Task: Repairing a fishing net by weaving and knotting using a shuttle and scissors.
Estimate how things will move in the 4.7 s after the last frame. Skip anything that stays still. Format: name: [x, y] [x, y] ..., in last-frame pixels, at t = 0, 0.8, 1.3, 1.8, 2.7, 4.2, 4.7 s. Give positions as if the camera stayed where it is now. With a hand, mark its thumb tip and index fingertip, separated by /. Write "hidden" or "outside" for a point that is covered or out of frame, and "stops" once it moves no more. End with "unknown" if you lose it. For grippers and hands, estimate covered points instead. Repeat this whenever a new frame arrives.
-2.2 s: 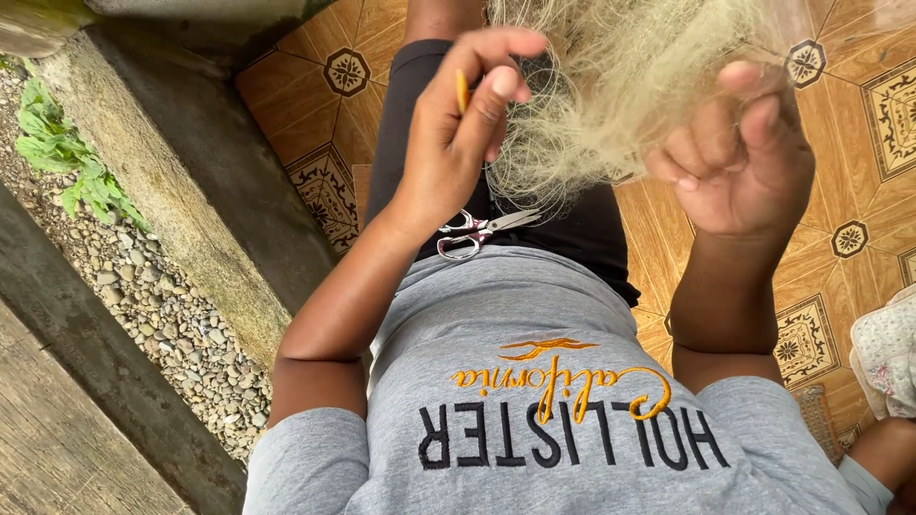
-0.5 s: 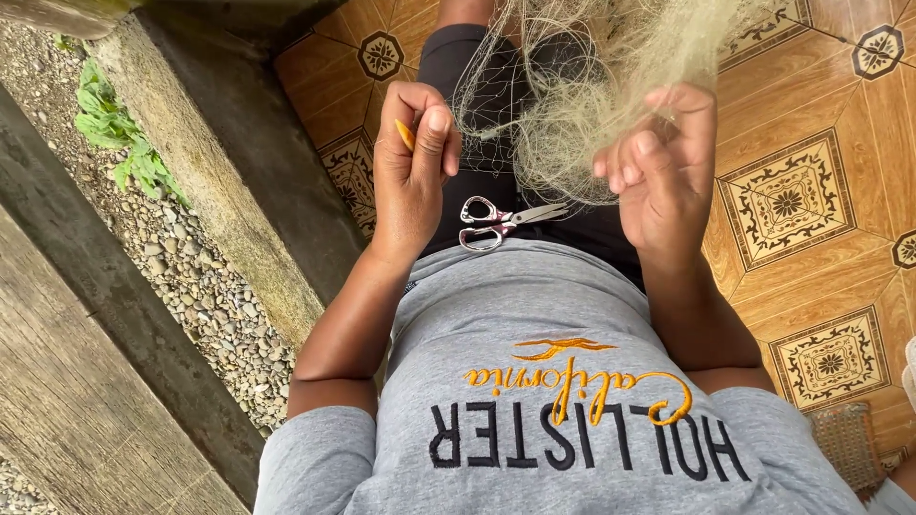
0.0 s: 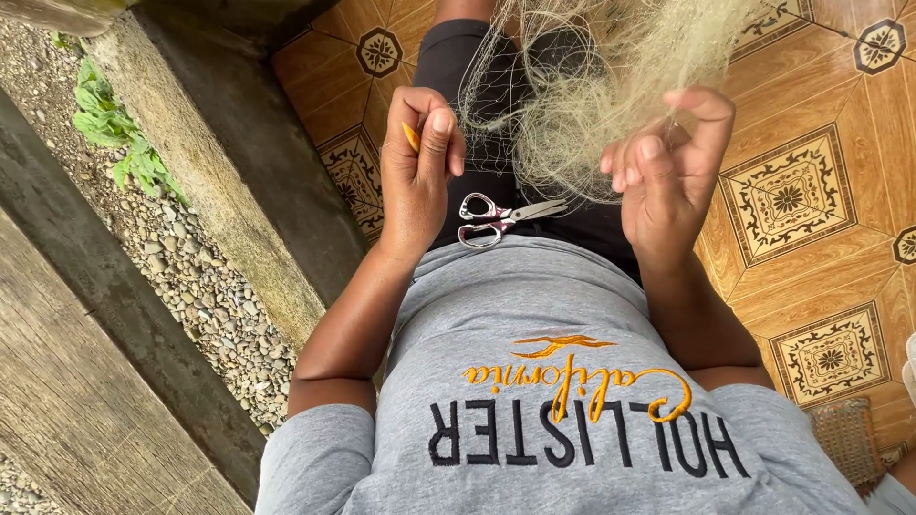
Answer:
pale nylon fishing net: [615, 79] [623, 78] [624, 74] [635, 78] [635, 46] [615, 46] [611, 63]
yellow netting shuttle: [412, 139] [425, 134] [443, 159] [429, 166] [412, 187] [405, 158] [395, 217]
left hand: [442, 114]/[448, 122] [456, 111]/[459, 121] [479, 129]/[480, 133] [469, 142]/[467, 88] [464, 176]/[450, 217] [444, 127]/[433, 157] [474, 214]/[480, 207]
right hand: [643, 136]/[675, 95] [650, 141]/[681, 100] [662, 152]/[681, 113] [681, 143]/[712, 112] [563, 137]/[556, 120] [584, 123]/[583, 122] [575, 128]/[573, 126]

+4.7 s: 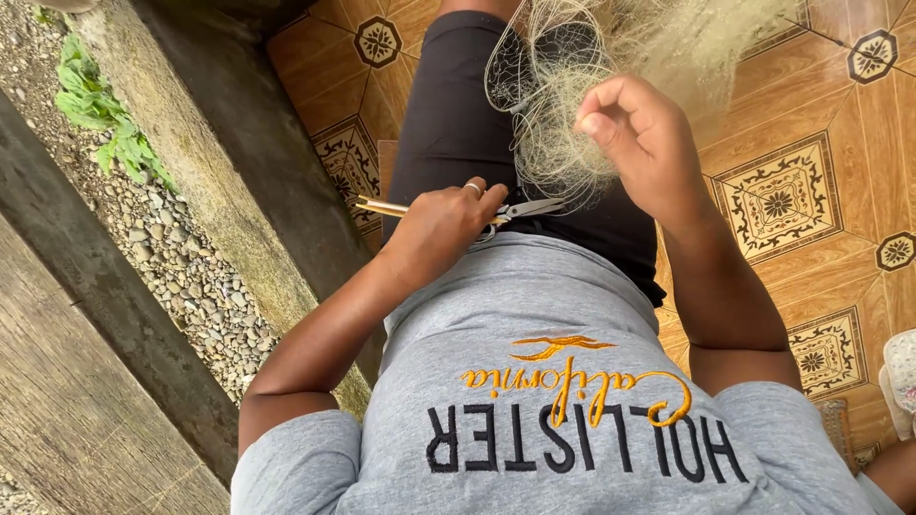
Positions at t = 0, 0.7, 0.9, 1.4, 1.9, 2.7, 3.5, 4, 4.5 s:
pale nylon fishing net: [623, 57] [631, 44] [631, 44] [638, 43] [642, 38] [638, 38] stops
yellow netting shuttle: [394, 209] [394, 206] [396, 205] [400, 202] [403, 203] [418, 202] [406, 204] stops
metal scissors: [505, 213] [523, 200] [523, 185] [529, 179] [530, 176] [531, 176] [526, 175] stops
left hand: [475, 208]/[481, 201] [522, 223]/[499, 190] [524, 211]/[498, 181] [521, 207]/[514, 168] [511, 203]/[511, 175] [514, 206]/[516, 178] [513, 202]/[513, 163] [506, 201]/[509, 175] [505, 203]/[510, 179]
right hand: [582, 124]/[580, 121] [601, 112]/[602, 107] [594, 117]/[594, 115] [584, 136]/[582, 139] [584, 137]/[579, 136] [581, 136]/[576, 134] [567, 154]/[565, 149] [574, 152]/[570, 149] [575, 150]/[571, 150]

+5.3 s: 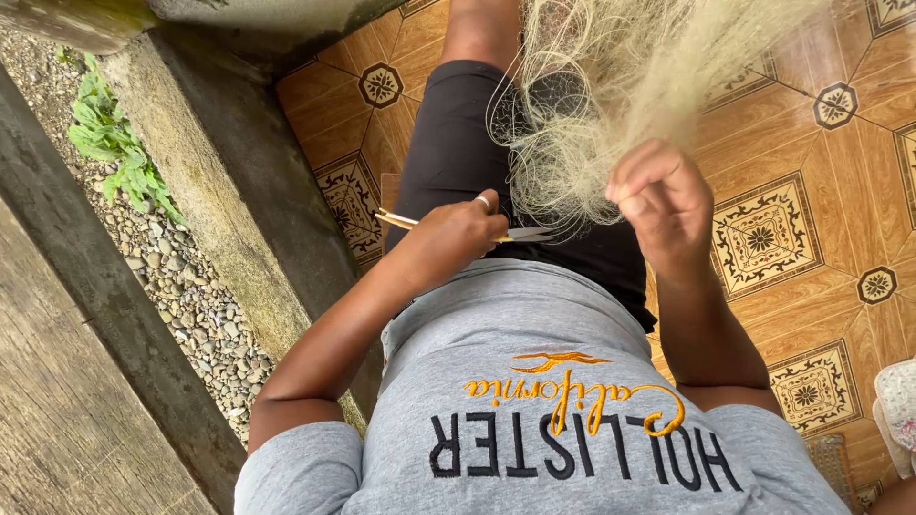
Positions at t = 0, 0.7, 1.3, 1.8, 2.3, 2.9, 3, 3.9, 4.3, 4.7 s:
pale nylon fishing net: [630, 79] [639, 79] [613, 69] [614, 91] [628, 97] [631, 96] [631, 97] [644, 104] stops
yellow netting shuttle: [408, 223] [515, 123] [417, 142] [366, 113] [399, 94] [414, 114] [407, 109] [484, 94] [541, 123] [480, 93]
left hand: [486, 245]/[496, 228] [556, 133]/[548, 140] [426, 97]/[440, 115] [380, 85]/[393, 107] [425, 70]/[426, 82] [467, 92]/[468, 48] [478, 94]/[442, 16] [523, 90]/[517, 91] [577, 122]/[547, 143] [505, 91]/[507, 108]
right hand: [626, 193]/[625, 191] [551, 249]/[552, 249] [587, 147]/[600, 123] [584, 125]/[648, 40] [606, 156]/[666, 90] [612, 128]/[685, 21] [608, 127]/[683, 22] [611, 167]/[696, 37] [611, 175]/[722, 42] [601, 161]/[729, 36]

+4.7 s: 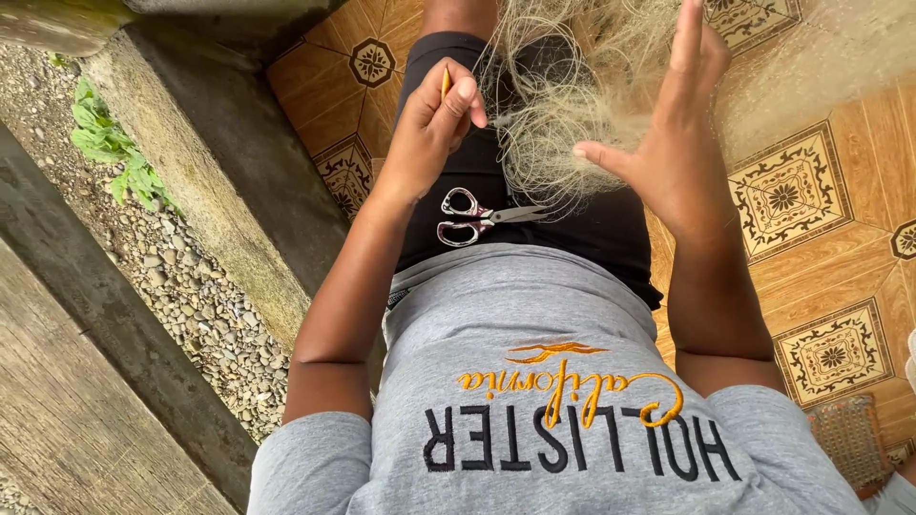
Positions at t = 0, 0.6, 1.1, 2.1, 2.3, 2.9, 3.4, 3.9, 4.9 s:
pale nylon fishing net: [618, 86] [610, 84] [599, 68] [616, 46] [614, 47] [609, 47] [607, 49] [602, 53] [599, 55]
yellow netting shuttle: [445, 86] [445, 107] [389, 98] [398, 122] [404, 135] [404, 140] [410, 180] [422, 186] [425, 187]
left hand: [471, 82]/[475, 100] [471, 101]/[454, 130] [411, 80]/[412, 111] [420, 100]/[421, 129] [426, 111]/[425, 139] [426, 119]/[427, 145] [479, 147]/[458, 116] [505, 161]/[507, 153] [509, 160]/[510, 151]
right hand: [580, 146]/[696, 7] [571, 152]/[678, 41] [552, 125]/[618, 40] [547, 132]/[502, 93] [532, 132]/[494, 106] [509, 138]/[511, 142] [532, 150]/[531, 157] [526, 157]/[531, 159] [529, 163]/[537, 163]

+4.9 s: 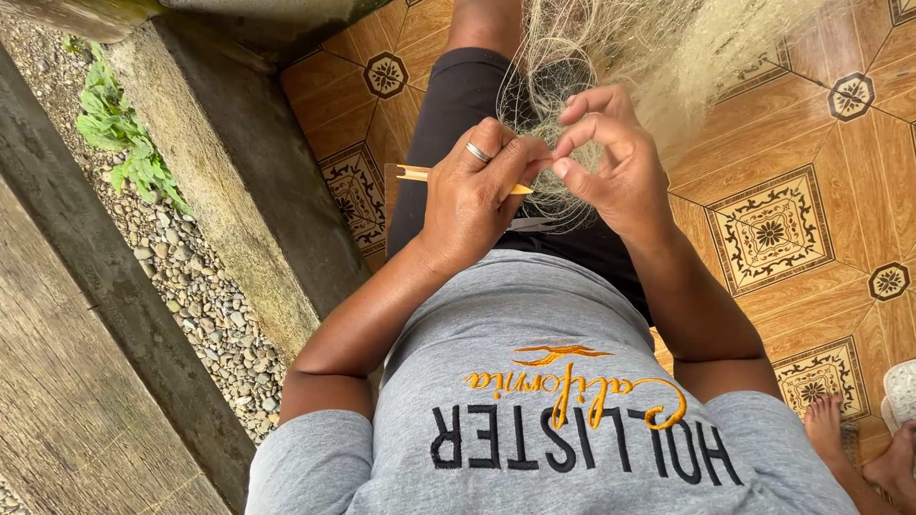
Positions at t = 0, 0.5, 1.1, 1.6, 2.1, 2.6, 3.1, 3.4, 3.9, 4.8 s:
pale nylon fishing net: [637, 64] [653, 59] [673, 28] [688, 5] [684, 2] [680, 2] [682, 11] [673, 16] [672, 19] [663, 54]
yellow netting shuttle: [455, 180] [411, 215] [416, 235] [440, 212] [440, 209] [441, 209] [447, 215] [413, 244] [549, 125] [483, 146]
metal scissors: [521, 225] [516, 225] [524, 237] [551, 175] [550, 171] [548, 172] [551, 199] [508, 246] [508, 232] [508, 232]
left hand: [540, 160]/[543, 151] [486, 216]/[488, 210] [494, 261]/[505, 223] [537, 209]/[527, 163] [535, 202]/[529, 161] [533, 201]/[530, 161] [534, 222]/[538, 181] [489, 263]/[497, 248] [578, 125]/[577, 109] [526, 150]/[517, 140]
right hand: [556, 166]/[565, 166] [593, 135]/[594, 134] [605, 110]/[610, 113] [585, 129]/[591, 132] [578, 139]/[580, 142] [581, 138]/[584, 140] [594, 130]/[589, 133] [617, 137]/[615, 146] [612, 157]/[610, 165] [581, 135]/[583, 130]

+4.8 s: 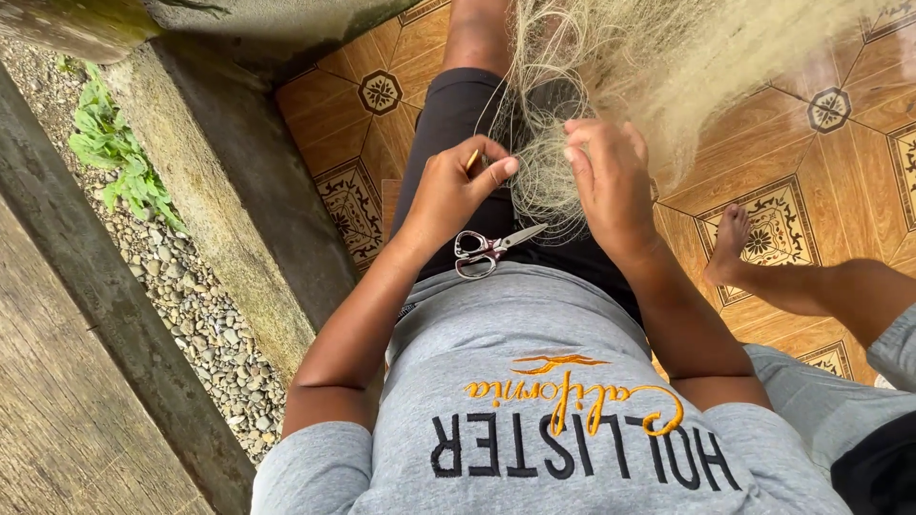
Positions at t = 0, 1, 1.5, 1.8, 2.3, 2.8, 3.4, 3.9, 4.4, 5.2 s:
yellow netting shuttle: [472, 160] [450, 142] [441, 136] [449, 139] [441, 134] [466, 187] [540, 185] [545, 190] [583, 185] [556, 163]
left hand: [515, 164]/[505, 154] [477, 122]/[473, 139] [470, 111]/[475, 131] [482, 115]/[484, 134] [464, 112]/[471, 116] [480, 195]/[483, 189] [505, 199]/[507, 188] [513, 203]/[509, 188] [555, 195]/[564, 169] [554, 147]/[553, 132]
right hand: [567, 149]/[569, 144] [560, 164]/[582, 123] [572, 177]/[528, 146] [561, 196]/[527, 174] [551, 183]/[546, 185] [578, 176]/[566, 174] [578, 189]/[565, 165] [570, 202]/[561, 172] [542, 209]/[542, 189] [556, 208]/[548, 187]

